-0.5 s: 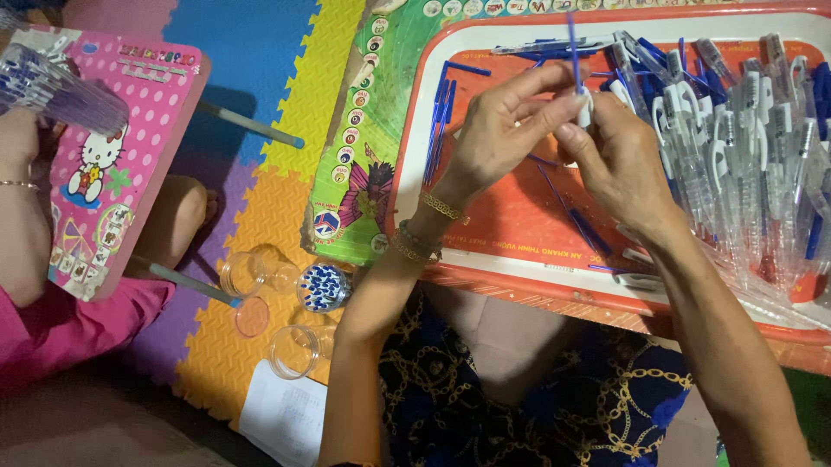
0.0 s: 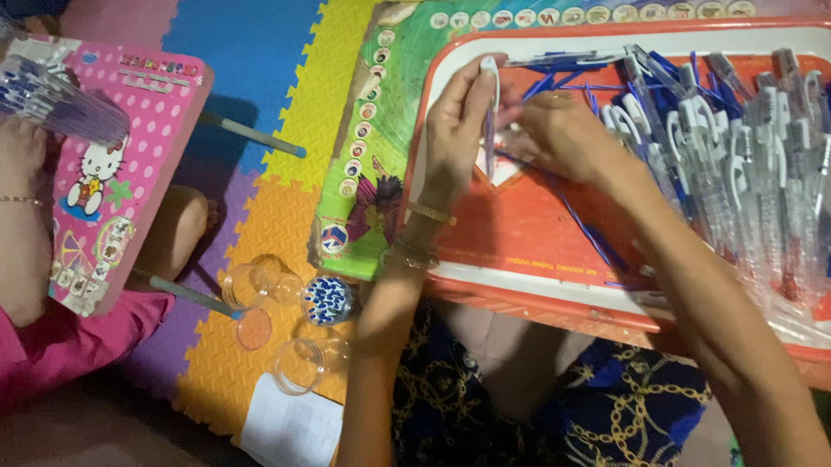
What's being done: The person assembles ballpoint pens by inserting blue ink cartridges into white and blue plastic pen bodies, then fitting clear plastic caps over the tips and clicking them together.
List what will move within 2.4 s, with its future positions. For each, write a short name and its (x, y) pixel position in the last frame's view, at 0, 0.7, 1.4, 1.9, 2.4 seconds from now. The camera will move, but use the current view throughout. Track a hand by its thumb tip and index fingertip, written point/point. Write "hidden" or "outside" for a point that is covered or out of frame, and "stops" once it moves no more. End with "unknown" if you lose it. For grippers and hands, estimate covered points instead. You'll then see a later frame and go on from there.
clear pen body with white clip: (490, 114) (498, 123) (497, 128) (498, 140) (513, 136)
blue plastic pen insert: hidden hidden (541, 128) (565, 90) (578, 80)
left hand: (490, 80)/(505, 58) (504, 94)/(514, 74) (525, 123)/(519, 85) (515, 119)/(524, 90) (525, 129)/(539, 103)
right hand: (508, 148)/(508, 120) (541, 136)/(538, 125) (542, 124)/(537, 118) (575, 78)/(573, 73) (586, 66)/(583, 57)

